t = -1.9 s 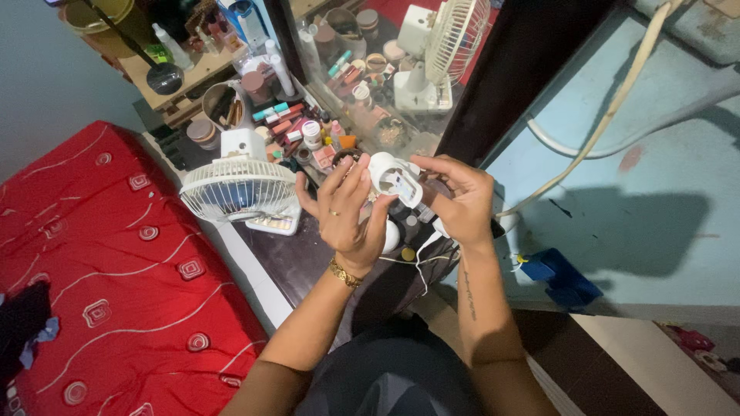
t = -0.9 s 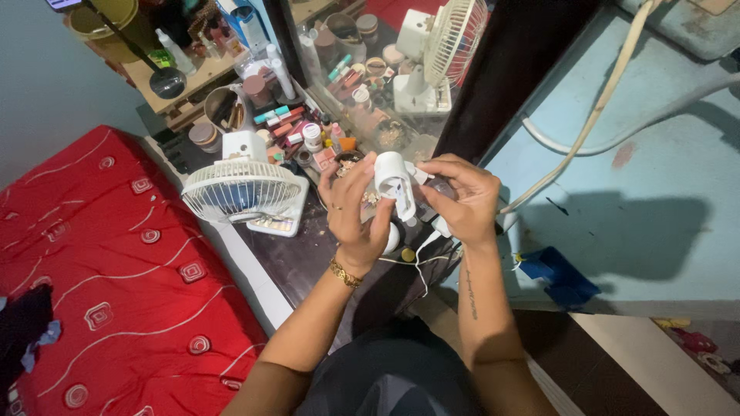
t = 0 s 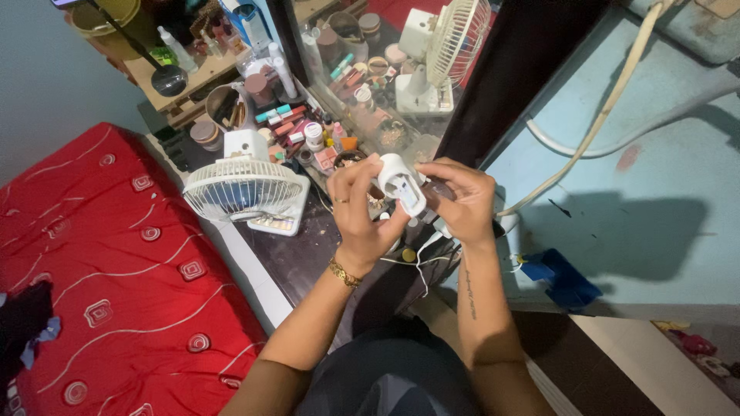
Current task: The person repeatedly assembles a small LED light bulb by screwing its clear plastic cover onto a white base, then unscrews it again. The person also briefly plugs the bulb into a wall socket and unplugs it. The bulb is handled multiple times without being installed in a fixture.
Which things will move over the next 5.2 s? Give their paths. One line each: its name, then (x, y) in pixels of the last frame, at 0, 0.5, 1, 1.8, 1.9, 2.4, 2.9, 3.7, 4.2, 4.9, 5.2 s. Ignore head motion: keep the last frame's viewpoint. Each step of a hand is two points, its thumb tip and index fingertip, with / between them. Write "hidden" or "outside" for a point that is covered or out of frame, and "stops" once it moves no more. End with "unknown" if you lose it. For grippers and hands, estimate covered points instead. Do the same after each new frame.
white plug-in lamp base: (399, 184) (415, 187) (399, 179) (401, 178) (401, 178) (401, 181) stops
left hand: (406, 195)/(378, 166) (400, 194)/(391, 178) (393, 195)/(381, 174) (389, 194)/(389, 181) (390, 193)/(389, 181) (391, 190)/(388, 185) (391, 192)/(393, 189) (389, 195)/(399, 193) (388, 196)/(391, 192) stops
right hand: (418, 195)/(419, 169) (420, 194)/(418, 167) (441, 165)/(436, 159) (433, 174)/(434, 165) (431, 175)/(433, 164) (429, 177)/(432, 173) (430, 176)/(432, 171) (427, 176)/(433, 172) (420, 180)/(427, 169) stops

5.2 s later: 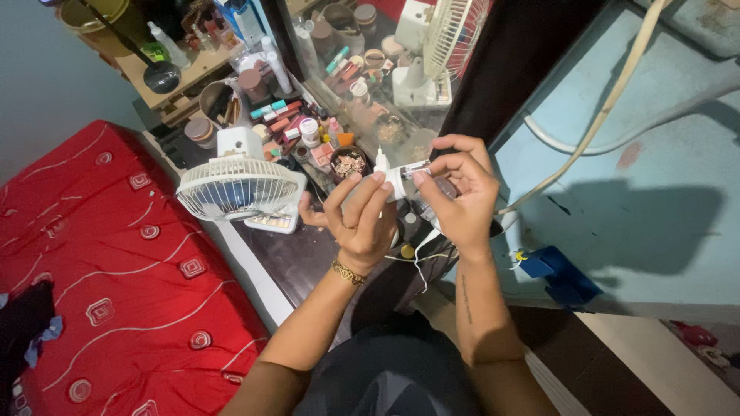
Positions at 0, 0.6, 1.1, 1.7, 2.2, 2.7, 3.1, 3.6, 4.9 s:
white plug-in lamp base: (397, 180) (400, 181) (400, 180) (409, 186) (420, 192) (422, 196) (417, 197) (423, 192) (400, 179)
clear ribbed plastic lamp cover: (432, 200) (437, 194) (435, 199) (453, 179) (448, 184) (441, 188) (440, 190) (443, 183) (419, 170)
left hand: (389, 187)/(389, 186) (388, 189)/(395, 188) (391, 190)/(392, 184) (412, 199)/(401, 177) (410, 209)/(423, 191) (417, 212)/(429, 204) (415, 210)/(424, 215) (419, 210)/(429, 205) (392, 187)/(396, 172)
right hand: (418, 173)/(427, 167) (412, 175)/(428, 169) (413, 181)/(430, 171) (483, 149)/(468, 162) (494, 143)/(448, 171) (466, 144)/(444, 154) (467, 146)/(449, 149) (478, 143)/(449, 155) (422, 190)/(412, 165)

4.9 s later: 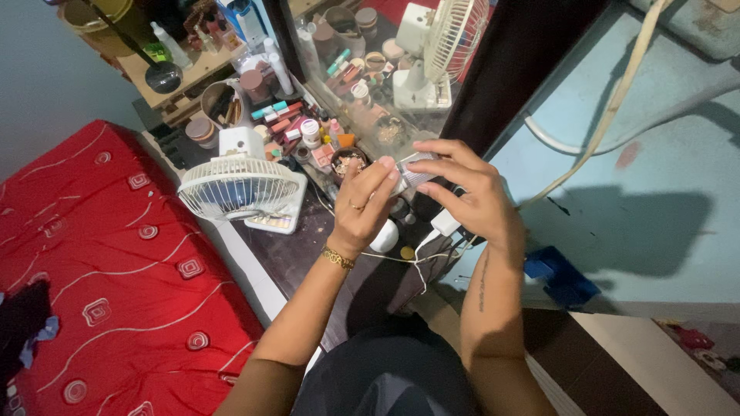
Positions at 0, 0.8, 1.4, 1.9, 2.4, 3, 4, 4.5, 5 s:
clear ribbed plastic lamp cover: (419, 170) (431, 178) (433, 166) (437, 167) (441, 175) (432, 183) (448, 164) (448, 167) (449, 175)
left hand: (392, 187)/(396, 172) (407, 191)/(403, 174) (405, 186)/(391, 162) (420, 187)/(406, 159) (428, 205)/(409, 170) (416, 211)/(400, 171) (418, 207)/(404, 165) (419, 208)/(406, 170) (422, 210)/(408, 170)
right hand: (422, 190)/(412, 164) (427, 191)/(422, 161) (433, 181)/(430, 148) (432, 183)/(423, 150) (432, 191)/(432, 151) (443, 201)/(444, 162) (450, 177)/(457, 140) (453, 175)/(458, 139) (451, 187)/(460, 150)

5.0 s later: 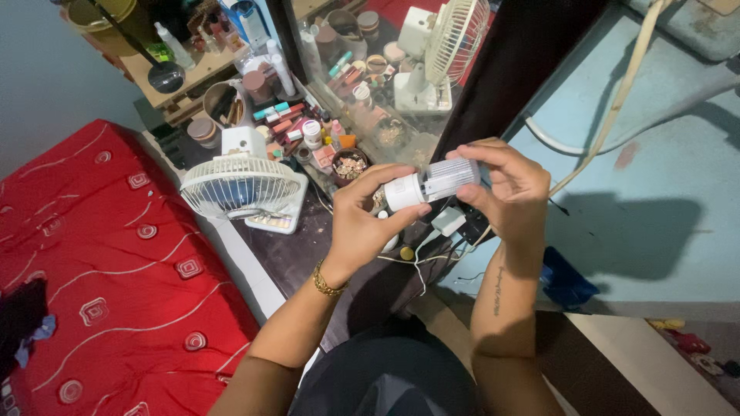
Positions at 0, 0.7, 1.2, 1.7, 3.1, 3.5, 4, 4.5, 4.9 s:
white plug-in lamp base: (405, 193) (406, 192) (407, 195) (409, 199) (415, 184) (417, 183) (414, 182) (414, 185) (414, 195)
left hand: (424, 211)/(411, 172) (428, 210)/(414, 172) (430, 213)/(417, 172) (421, 204)/(406, 175) (422, 203)/(406, 159) (419, 196)/(406, 161) (420, 199)/(401, 156) (433, 206)/(426, 169) (429, 204)/(410, 164)
right hand: (453, 188)/(462, 151) (446, 194)/(454, 157) (444, 204)/(454, 165) (477, 199)/(474, 142) (437, 197)/(440, 162) (435, 194)/(440, 159) (433, 190)/(440, 165) (435, 177)/(434, 175) (434, 203)/(441, 151)

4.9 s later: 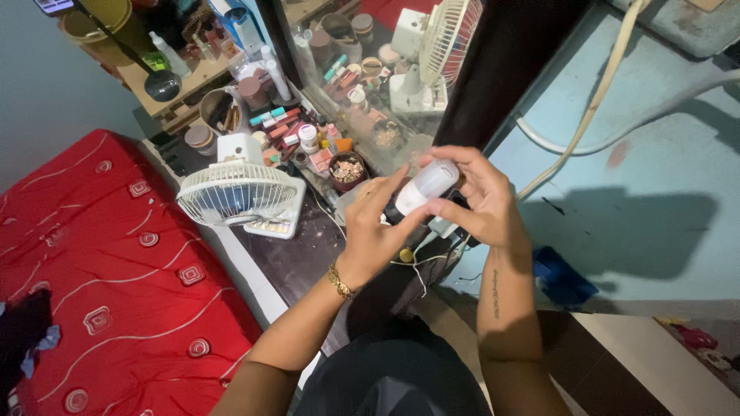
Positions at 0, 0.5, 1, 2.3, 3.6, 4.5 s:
white plug-in lamp base: (410, 199) (415, 210) (421, 208) (420, 205) (440, 208) (439, 212)
clear ribbed plastic lamp cover: (437, 178) (439, 186) (444, 182) (447, 182) (442, 188) (442, 194)
left hand: (426, 207)/(405, 168) (433, 216)/(416, 195) (434, 216)/(417, 188) (441, 210)/(403, 190) (447, 210)/(434, 185) (448, 215)/(431, 186)
right hand: (431, 205)/(436, 154) (438, 205)/(436, 161) (441, 195)/(446, 159) (448, 205)/(454, 164) (535, 164)/(575, 148) (531, 162)/(551, 151)

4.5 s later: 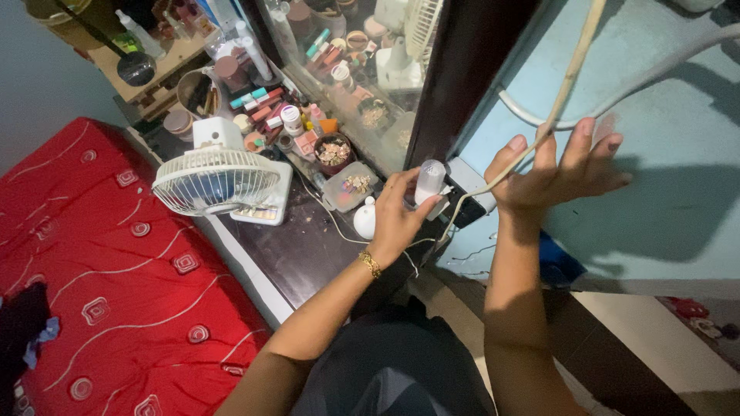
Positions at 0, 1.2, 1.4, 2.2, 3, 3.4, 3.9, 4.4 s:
clear ribbed plastic lamp cover: (431, 177) (430, 178) (430, 177) (432, 178) (429, 179) (425, 181) (385, 171) (385, 191)
left hand: (438, 199)/(419, 168) (452, 196)/(422, 180) (452, 194)/(422, 177) (433, 205)/(429, 194) (438, 197)/(419, 158) (430, 189)/(420, 161) (393, 179)/(385, 153) (371, 228)/(362, 207)
right hand: (524, 140)/(546, 128) (524, 141)/(542, 128) (525, 140)/(545, 127) (527, 140)/(543, 127) (526, 141)/(540, 131) stops

